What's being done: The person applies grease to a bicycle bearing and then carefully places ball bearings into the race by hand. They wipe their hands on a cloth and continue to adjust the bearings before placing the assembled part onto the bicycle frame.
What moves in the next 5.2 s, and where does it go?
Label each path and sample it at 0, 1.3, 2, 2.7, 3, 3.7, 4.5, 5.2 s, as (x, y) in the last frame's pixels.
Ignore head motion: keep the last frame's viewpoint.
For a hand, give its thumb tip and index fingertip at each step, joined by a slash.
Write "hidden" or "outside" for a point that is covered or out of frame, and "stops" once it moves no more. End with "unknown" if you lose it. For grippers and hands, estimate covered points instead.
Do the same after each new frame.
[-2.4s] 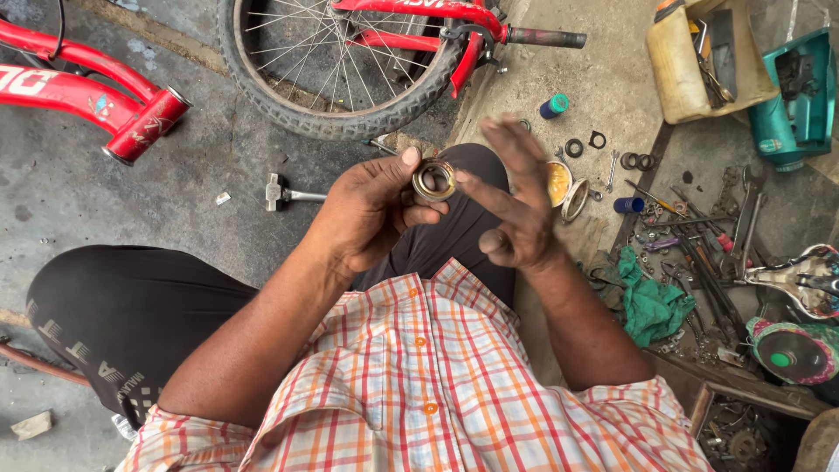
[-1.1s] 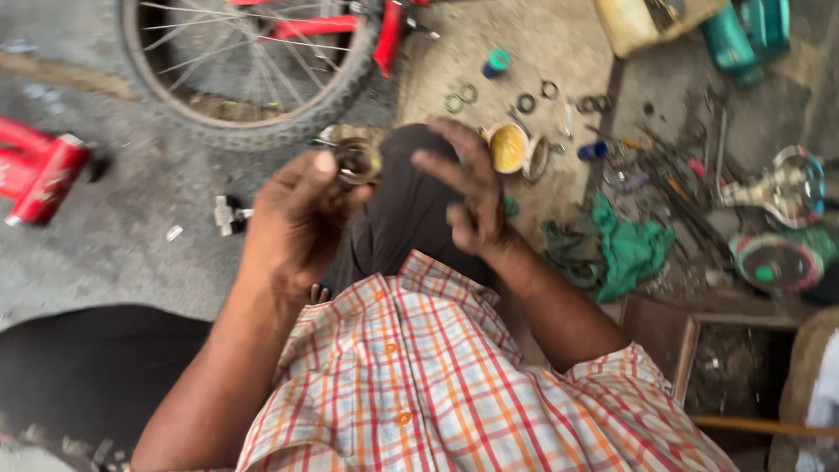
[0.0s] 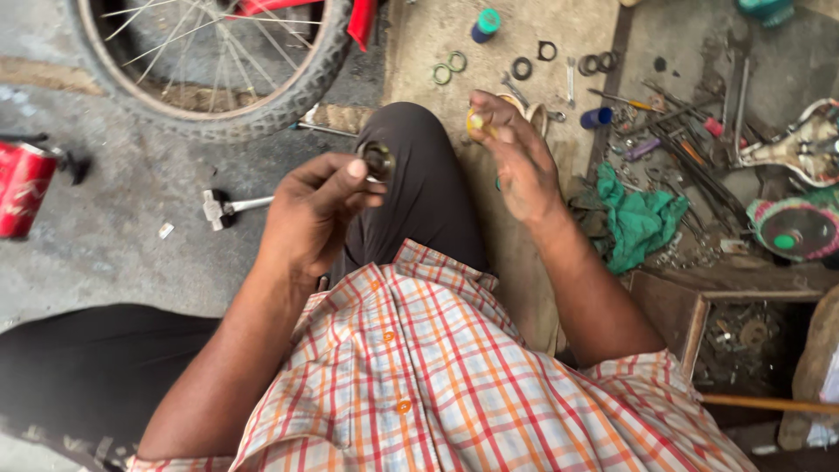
steel bearing cup: (375, 161) (362, 167) (344, 158) (349, 156) (351, 154) (365, 168) (366, 173) (364, 162)
left hand: (357, 165)/(367, 169) (320, 162)/(353, 169) (312, 163)/(337, 162) (324, 166)/(340, 167) (330, 165)/(339, 162) (330, 154)/(362, 161) (324, 156)/(361, 167) (326, 160)/(351, 167)
right hand: (497, 134)/(480, 117) (495, 195)/(388, 189) (471, 167)/(366, 129) (491, 205)/(404, 158) (467, 167)/(363, 153) (368, 208)/(403, 95) (481, 147)/(371, 156) (428, 231)/(391, 134)

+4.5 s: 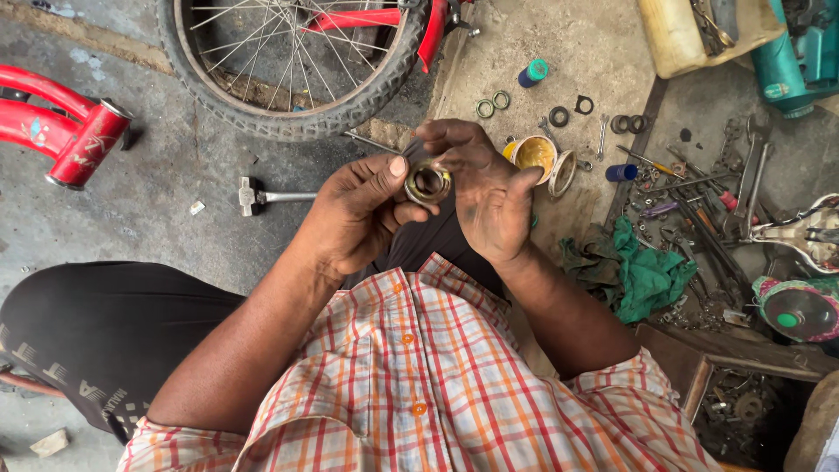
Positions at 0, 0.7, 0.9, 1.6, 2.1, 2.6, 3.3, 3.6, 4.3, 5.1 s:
steel bearing cup: (429, 182) (431, 172) (430, 172) (428, 161) (424, 157) (435, 164) (444, 173) (436, 181) (437, 179) (432, 166)
left hand: (395, 161)/(424, 177) (398, 164)/(417, 175) (399, 164)/(418, 175) (403, 167)/(411, 169) (396, 159)/(402, 163) (412, 171)/(419, 171) (415, 169)/(426, 179) (402, 170)/(423, 180) (407, 177)/(420, 183) (415, 187)/(409, 180)
right hand: (545, 176)/(441, 167) (483, 243)/(466, 151) (456, 243)/(457, 161) (551, 218)/(447, 177) (516, 186)/(490, 135) (542, 201)/(537, 172) (555, 198)/(512, 165) (519, 235)/(451, 172) (538, 225)/(452, 178) (532, 228)/(440, 173)

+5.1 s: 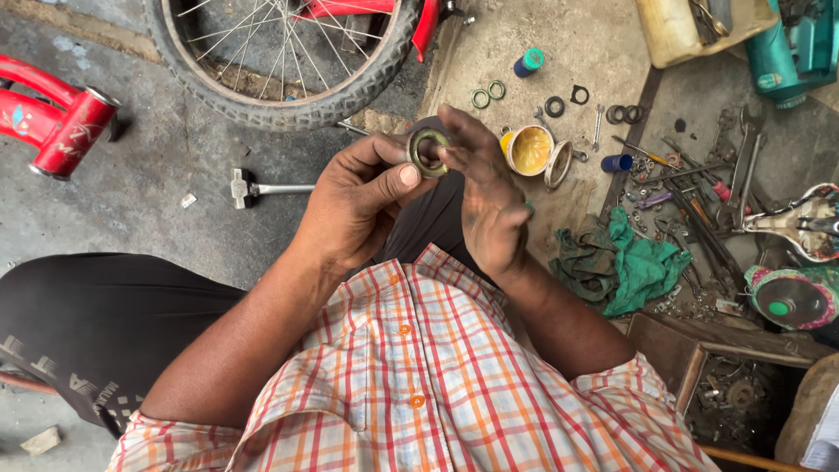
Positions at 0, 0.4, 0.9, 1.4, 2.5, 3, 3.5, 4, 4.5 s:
steel bearing cup: (429, 152) (426, 152) (423, 168) (423, 163) (425, 150) (434, 157) (430, 150) (432, 181) (434, 170)
left hand: (412, 173)/(405, 167) (427, 187)/(421, 172) (385, 147)/(412, 165) (385, 148)/(405, 160) (403, 163)/(401, 164) (408, 170)/(410, 168) (426, 181)/(418, 174) (412, 169)/(420, 180) (417, 163)/(423, 172)
right hand: (530, 213)/(437, 158) (423, 175)/(471, 107) (479, 231)/(441, 138) (541, 177)/(432, 157) (465, 232)/(463, 145) (572, 179)/(467, 154) (489, 202)/(467, 138) (452, 197)/(493, 136) (528, 189)/(523, 164)

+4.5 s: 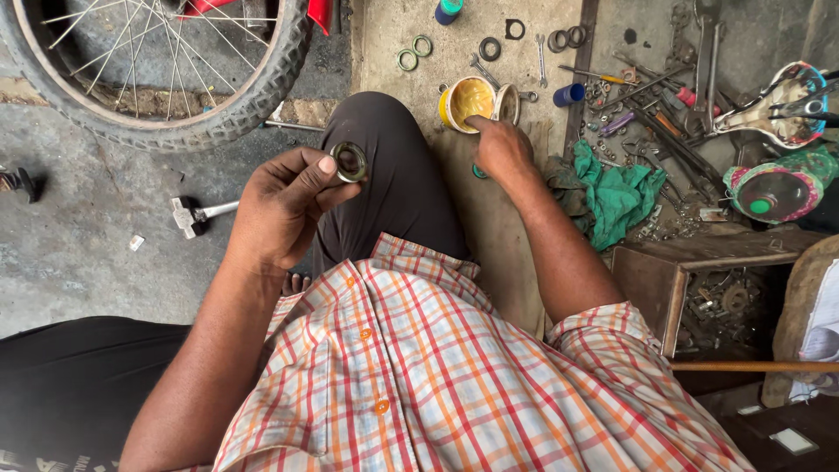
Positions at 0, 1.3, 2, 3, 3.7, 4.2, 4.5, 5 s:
steel bearing cup: (349, 163) (342, 181) (347, 196) (338, 173) (319, 166) (323, 176) (326, 183) (315, 162)
left hand: (327, 160)/(339, 168) (296, 168)/(336, 173) (301, 172)/(342, 189) (308, 189)/(320, 188) (337, 199)/(318, 189) (272, 166)/(311, 170) (275, 168)/(319, 177) (275, 172)/(296, 171)
right hand: (479, 146)/(468, 120) (463, 184)/(356, 167) (458, 225)/(361, 179) (435, 246)/(359, 160) (339, 209)/(359, 106) (370, 243)/(319, 129) (415, 242)/(343, 172) (428, 233)/(329, 167)

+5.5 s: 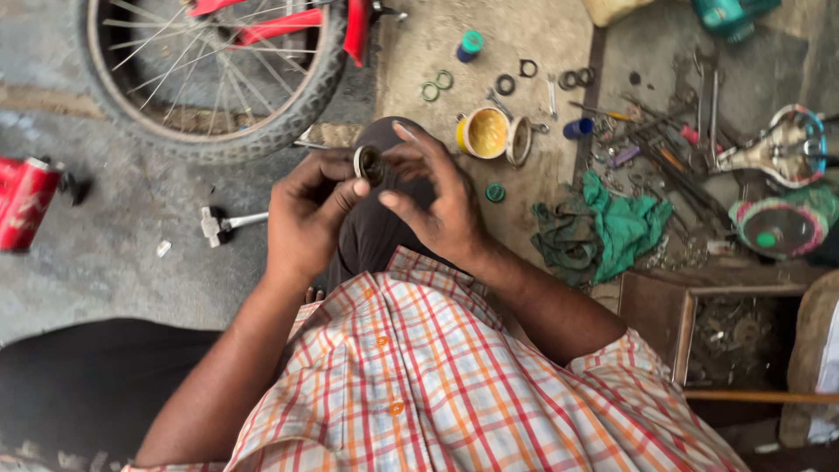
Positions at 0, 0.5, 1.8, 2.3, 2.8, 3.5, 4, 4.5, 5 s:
steel bearing cup: (368, 164) (489, 77) (467, 80) stops
round white tub lid: (519, 140) hidden (487, 136) hidden hidden hidden hidden hidden hidden
green and dark cloth rags: (604, 229) (604, 229) (604, 229) (604, 229) (604, 229) (591, 187) (473, 195) (531, 237) (545, 234)
left hand: (369, 183)/(364, 176) (380, 174)/(374, 159) (364, 172)/(360, 165) (445, 142)/(441, 121) (431, 133)/(424, 111) (485, 173)/(488, 158) (433, 173)/(463, 184) (462, 207)/(453, 200) (431, 196)/(423, 192)
right hand: (388, 192)/(404, 124) (483, 88)/(514, 20) (467, 158)/(487, 97) unknown

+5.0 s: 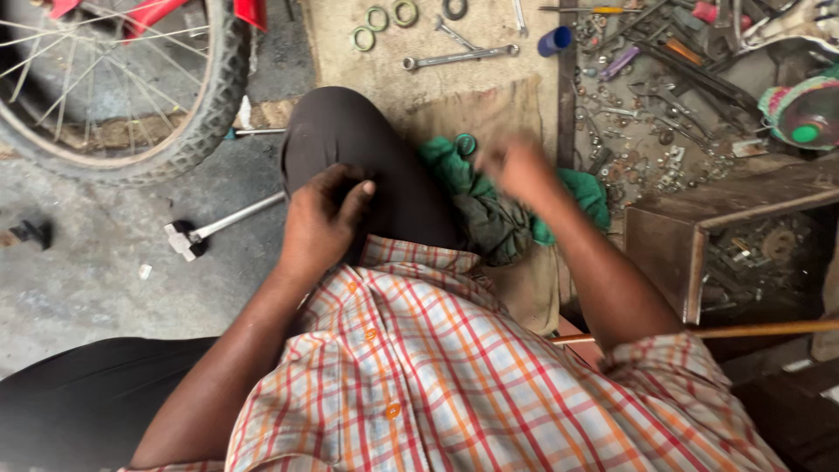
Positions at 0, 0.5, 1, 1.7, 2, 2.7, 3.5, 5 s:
greased steel bearing race ring: (363, 38) (363, 38) (363, 38) (363, 38) (363, 38) (372, 72) (386, 123) (301, 215)
small open blue plastic container: (554, 41) (492, 53) (359, 167) (439, 137) (427, 84) (452, 73) stops
bunch of small steel ball bearings: hidden hidden hidden (459, 138) (483, 109) (464, 117) (428, 128) (323, 199)
left hand: (367, 186)/(361, 181) (350, 174)/(347, 150) (352, 173)/(354, 147) (424, 155)/(428, 115) (422, 98)/(421, 56) (358, 12)/outside (398, 130)/(376, 93) (279, 209)/(294, 222)
right hand: (483, 158)/(492, 153) (487, 70)/(496, 35) (395, 148)/(375, 144) (464, 113)/(446, 118) (484, 89)/(471, 94) (466, 95)/(456, 101) (433, 108)/(415, 113) (315, 206)/(306, 197)

